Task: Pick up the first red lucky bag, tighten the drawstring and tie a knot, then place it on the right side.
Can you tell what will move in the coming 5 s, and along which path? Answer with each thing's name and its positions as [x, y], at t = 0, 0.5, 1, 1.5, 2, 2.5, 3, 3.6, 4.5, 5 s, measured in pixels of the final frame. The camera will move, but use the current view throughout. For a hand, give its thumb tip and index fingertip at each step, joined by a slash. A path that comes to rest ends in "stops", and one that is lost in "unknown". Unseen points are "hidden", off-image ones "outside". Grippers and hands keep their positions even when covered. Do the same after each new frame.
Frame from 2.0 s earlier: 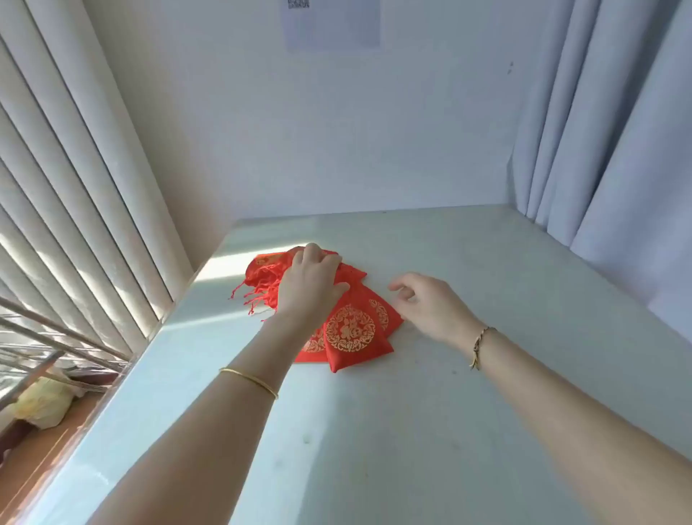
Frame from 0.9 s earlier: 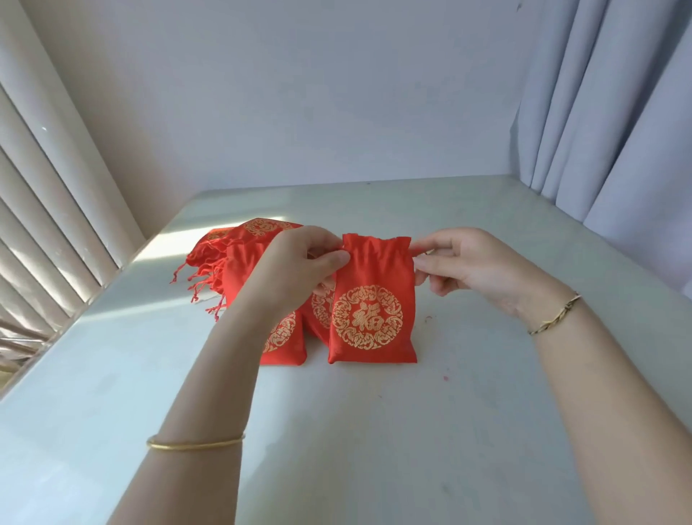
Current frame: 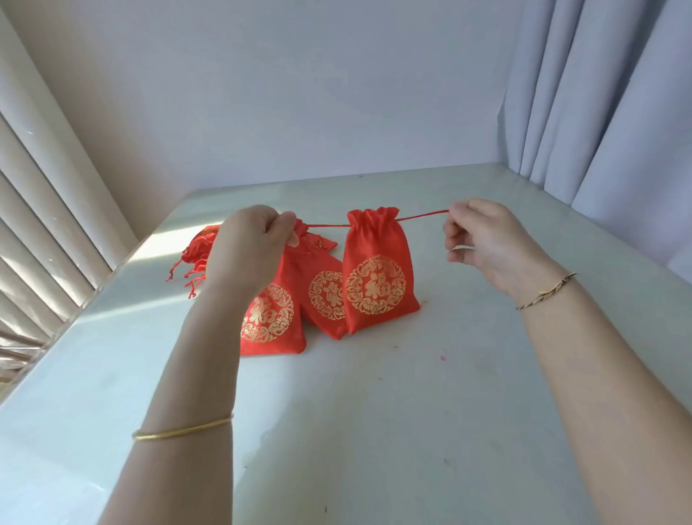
red drawstring bag with gold emblem: [376, 274] [358, 282] [368, 288] [385, 309] [399, 316] [386, 311] [382, 305] [385, 286] [377, 292] [374, 290]
left hand: [285, 210]/[292, 242] [348, 172]/[371, 188] [380, 200]/[391, 219] [374, 209]/[380, 210] [382, 225]/[404, 209] [374, 212]/[392, 198] [364, 205]/[371, 212] [336, 199]/[350, 236] [369, 204]/[375, 213] [355, 207]/[361, 214]
right hand: [451, 206]/[452, 221] [440, 153]/[439, 172] [397, 183]/[375, 186] [392, 225]/[404, 227] [394, 218]/[376, 220] [388, 220]/[382, 235] [413, 185]/[425, 214] [429, 216]/[442, 234] [386, 219]/[380, 205] [358, 225]/[362, 218]

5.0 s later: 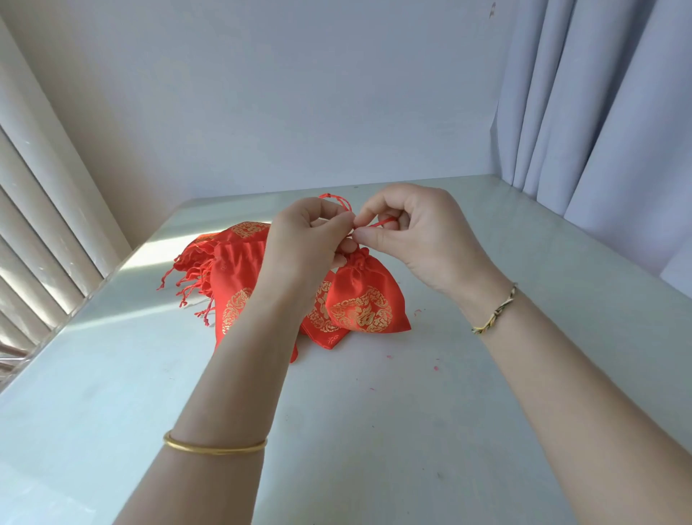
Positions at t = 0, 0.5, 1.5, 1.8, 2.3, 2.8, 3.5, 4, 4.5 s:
red drawstring bag with gold emblem: [367, 298] [366, 298] [370, 296] [370, 295] [368, 296] [368, 301] [366, 304] [370, 300] [373, 285]
left hand: [348, 215]/[353, 222] [354, 233]/[347, 204] [370, 226]/[372, 220] [375, 232]/[362, 208] [356, 225]/[366, 200] [361, 224]/[371, 204] [361, 224]/[366, 218] [380, 219]/[372, 220] [354, 225]/[355, 233]
right hand: [351, 232]/[354, 225] [365, 231]/[357, 232] [375, 225]/[392, 230] [378, 229]/[388, 232] [381, 231]/[377, 233] [382, 230]/[381, 231] [378, 227]/[389, 233] [379, 225]/[389, 228] [397, 224]/[399, 226]

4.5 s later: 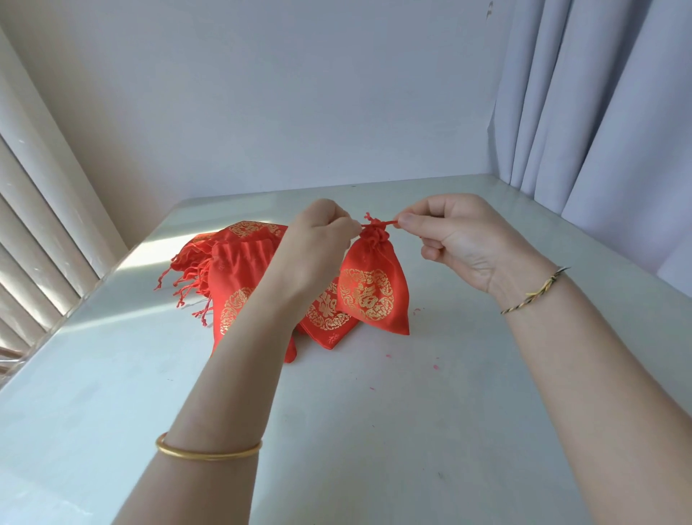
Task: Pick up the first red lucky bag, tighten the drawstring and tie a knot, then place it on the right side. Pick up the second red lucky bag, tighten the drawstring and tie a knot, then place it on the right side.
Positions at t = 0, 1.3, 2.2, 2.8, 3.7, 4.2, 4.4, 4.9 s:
red drawstring bag with gold emblem: [373, 284] [462, 235] [445, 219] [445, 219] [445, 219] [445, 219] [445, 219] hidden
red drawstring bag with gold emblem: [235, 297] [235, 297] [235, 297] [251, 309] [408, 279] [401, 271] [390, 269] [368, 288]
left hand: [353, 224]/[354, 232] [416, 223]/[416, 220] [302, 239]/[311, 215] [237, 252]/[242, 242] [319, 234]/[328, 232] [298, 227]/[302, 241] [284, 202]/[295, 215] [387, 229]/[390, 225]
right hand: [396, 223]/[398, 225] [481, 232]/[472, 232] [340, 247]/[339, 243] [265, 267]/[266, 256] [433, 238]/[425, 245] [467, 207]/[466, 218] [455, 209]/[455, 219] [386, 179]/[386, 195]

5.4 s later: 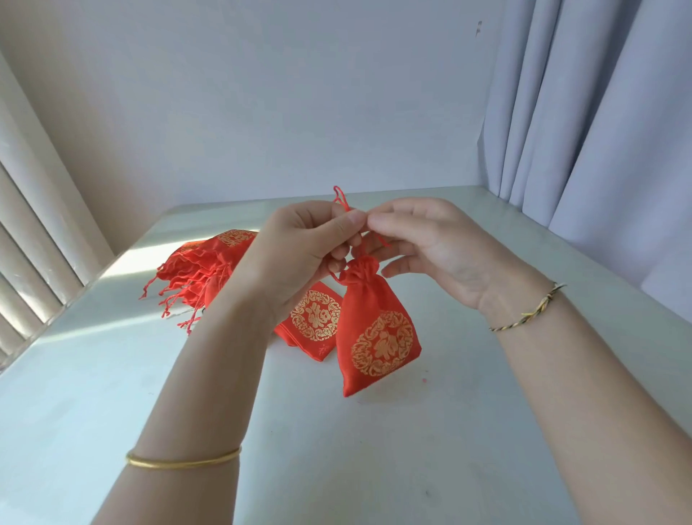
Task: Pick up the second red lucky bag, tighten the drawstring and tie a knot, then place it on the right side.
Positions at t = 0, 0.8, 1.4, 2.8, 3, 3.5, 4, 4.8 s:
red drawstring bag with gold emblem: [375, 330] [377, 324] [372, 313] [383, 318] [384, 321] [383, 318] [381, 315] [379, 314]
left hand: [363, 217]/[363, 240] [355, 241]/[372, 210] [369, 235]/[378, 228] [368, 233]/[355, 233] [373, 237]/[364, 233] [387, 249]/[386, 260] [358, 230]/[364, 241] [349, 229]/[349, 236]
right hand: [362, 222]/[354, 235] [379, 232]/[363, 240] [384, 224]/[385, 234] [386, 197]/[393, 229] [378, 200]/[384, 229] [383, 197]/[379, 226] [367, 235]/[372, 227] [353, 247]/[353, 244]

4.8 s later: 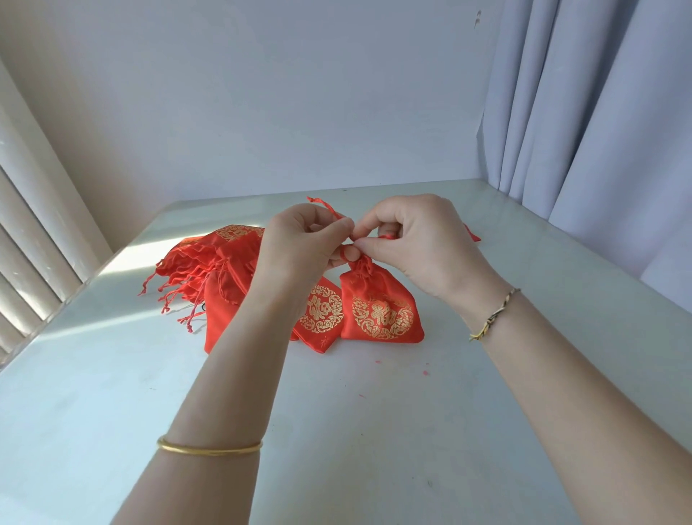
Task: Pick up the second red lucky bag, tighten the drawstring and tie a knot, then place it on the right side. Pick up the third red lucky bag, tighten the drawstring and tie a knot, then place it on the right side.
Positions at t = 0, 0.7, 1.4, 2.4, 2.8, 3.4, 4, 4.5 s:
red drawstring bag with gold emblem: [379, 306] [380, 307] [380, 304] [397, 283] [469, 234] [447, 216] [436, 226] [436, 226]
red drawstring bag with gold emblem: [320, 308] [320, 308] [320, 308] [320, 308] [320, 308] [320, 308] [317, 311] [362, 298]
left hand: [349, 221]/[348, 229] [351, 227]/[343, 185] [367, 229]/[362, 230] [365, 222]/[363, 231] [426, 247]/[426, 248] [319, 240]/[327, 231] [283, 274]/[283, 265] [320, 240]/[332, 235]
right hand: [353, 239]/[352, 237] [364, 233]/[373, 237] [366, 231]/[376, 237] [399, 299]/[398, 287] [477, 241]/[476, 244] [438, 233]/[436, 225] [349, 301]/[341, 279] [413, 219]/[410, 197]

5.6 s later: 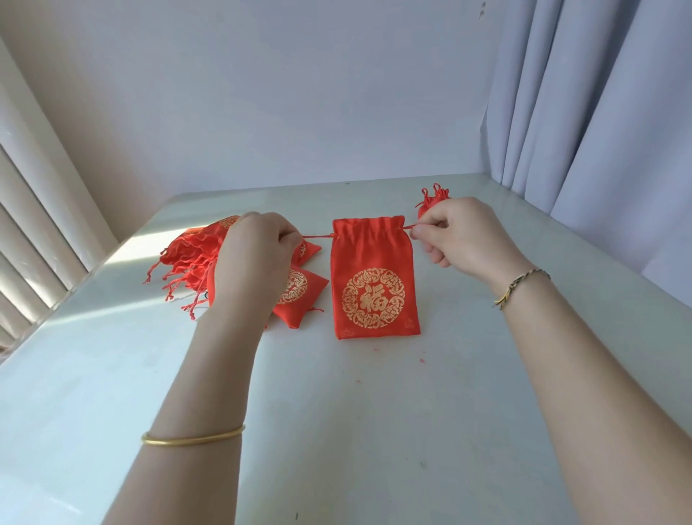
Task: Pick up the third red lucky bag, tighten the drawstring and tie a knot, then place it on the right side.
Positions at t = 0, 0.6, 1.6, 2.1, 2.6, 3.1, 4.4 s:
red drawstring bag with gold emblem: [373, 281] [348, 275] [362, 310] [339, 277] [405, 301] [369, 307] [352, 258]
left hand: [289, 227]/[294, 233] [288, 177]/[296, 187] [352, 196]/[365, 211] [349, 213]/[355, 207] [352, 217]/[369, 200] [360, 215]/[369, 209] [295, 196]/[320, 213]
right hand: [416, 226]/[413, 238] [424, 213]/[422, 220] [361, 215]/[356, 226] [359, 211]/[368, 230] [359, 225]/[359, 243] [373, 233]/[352, 232] [420, 187]/[419, 213]

